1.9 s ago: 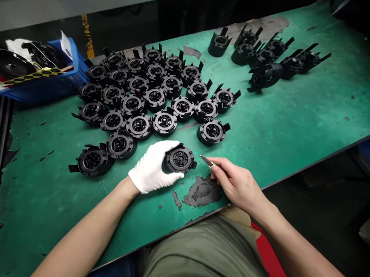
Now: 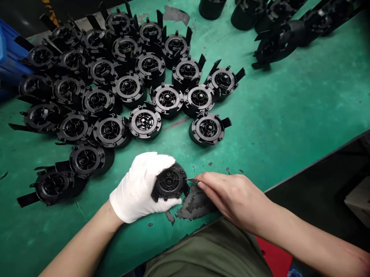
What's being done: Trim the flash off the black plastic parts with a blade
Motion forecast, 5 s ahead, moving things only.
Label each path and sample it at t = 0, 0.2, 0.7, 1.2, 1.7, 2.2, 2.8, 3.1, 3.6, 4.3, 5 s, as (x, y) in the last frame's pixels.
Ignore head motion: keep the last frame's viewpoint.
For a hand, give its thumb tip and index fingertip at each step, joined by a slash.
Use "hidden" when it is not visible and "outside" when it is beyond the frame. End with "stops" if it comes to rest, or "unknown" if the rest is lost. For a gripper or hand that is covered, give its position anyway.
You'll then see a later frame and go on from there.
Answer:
metal utility knife: (193, 179) (192, 179) (192, 180) (190, 181) (189, 181) (195, 183) (191, 183) (189, 184) (192, 181) (191, 182) (198, 198)
left hand: (180, 197)/(173, 161) (179, 197)/(174, 162) (178, 198)/(173, 162) (177, 194)/(173, 162) (178, 195)/(174, 162) (177, 195)/(173, 163) (176, 194)/(173, 162) (176, 194)/(172, 162) (176, 194)/(173, 162) (173, 192)/(168, 188) (164, 189)/(171, 166)
right hand: (201, 186)/(197, 188) (201, 186)/(197, 190) (199, 186)/(197, 191) (202, 188)/(209, 198) (198, 187)/(205, 197) (207, 189)/(200, 186) (212, 192)/(197, 180) (207, 188)/(195, 179) (199, 185)/(203, 192) (185, 194)/(187, 189) (199, 200)/(192, 195)

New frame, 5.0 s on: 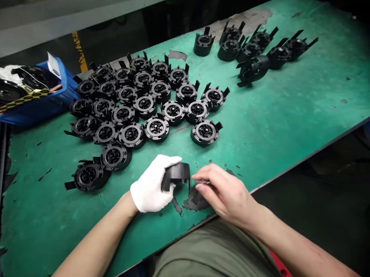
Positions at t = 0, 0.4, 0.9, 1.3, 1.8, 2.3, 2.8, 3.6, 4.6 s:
metal utility knife: (201, 182) (205, 167) (185, 170) (182, 169) (181, 170) (181, 170) (181, 172) (175, 187) (182, 184)
left hand: (173, 182)/(178, 160) (182, 184)/(174, 173) (180, 185)/(169, 180) (182, 190)/(168, 176) (177, 180)/(166, 173) (167, 174)/(165, 173) (168, 174)/(164, 174) (170, 174)/(166, 174) (173, 174)/(165, 174)
right hand: (201, 183)/(195, 180) (202, 171)/(196, 162) (196, 179)/(188, 165) (198, 176)/(187, 165) (202, 176)/(187, 165) (204, 177)/(188, 166) (205, 179)/(188, 168) (201, 195)/(182, 185) (195, 190)/(189, 184)

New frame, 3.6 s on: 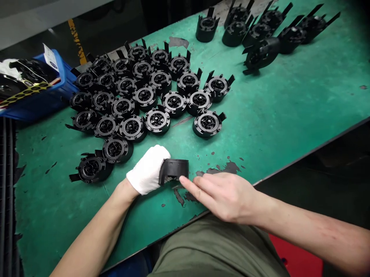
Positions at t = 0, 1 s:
metal utility knife: (177, 178) (184, 175)
right hand: (203, 186)/(184, 176) (197, 181)/(190, 176)

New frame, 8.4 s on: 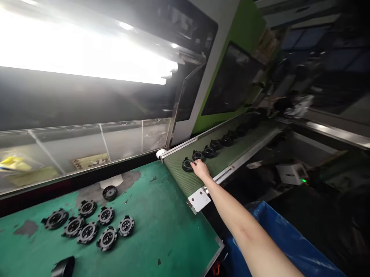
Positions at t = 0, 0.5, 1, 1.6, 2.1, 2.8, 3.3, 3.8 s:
black round plastic part: (188, 165) (171, 191) (141, 236) outside outside outside hidden hidden
black round plastic part: (198, 157) (177, 180) (145, 215) (96, 272) (101, 263) stops

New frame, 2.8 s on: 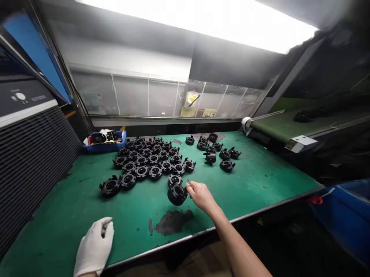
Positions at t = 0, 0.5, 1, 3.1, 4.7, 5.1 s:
metal utility knife: (189, 183) (165, 213) hidden (218, 217) (226, 167) (211, 154)
black round plastic part: (177, 194) (153, 219) (151, 231) (151, 235) (150, 228) (189, 170)
left hand: (106, 225)/(105, 223) (155, 237)/(145, 206) (157, 234)/(148, 213) (157, 236)/(148, 222) (167, 222)/(168, 211) (193, 174)/(191, 167)
right hand: (181, 192)/(184, 188) (168, 211)/(172, 217) unknown

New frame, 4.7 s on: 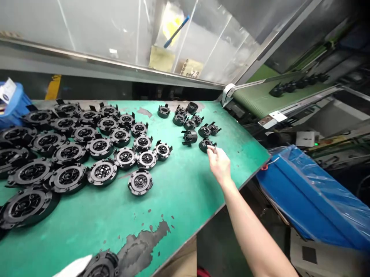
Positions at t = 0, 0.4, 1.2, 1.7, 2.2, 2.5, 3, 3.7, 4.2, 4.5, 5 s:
metal utility knife: (213, 149) (194, 130) (173, 178) (138, 256) (150, 240) (153, 236) (153, 236) (155, 235) (156, 211) (156, 221) (147, 246)
black round plastic part: (101, 267) (166, 160) (181, 139) (187, 130) stops
black round plastic part: (190, 137) (191, 132) (162, 187) (116, 273) outside outside outside outside (99, 266) (108, 240) (112, 243)
left hand: (131, 252)/(134, 232) (174, 171)/(170, 161) (180, 181)/(176, 158) outside/(121, 255) outside outside outside outside outside/(89, 238) (99, 264)/(104, 221) (115, 256)/(113, 225)
right hand: (207, 150)/(205, 148) (191, 136)/(195, 132) unknown

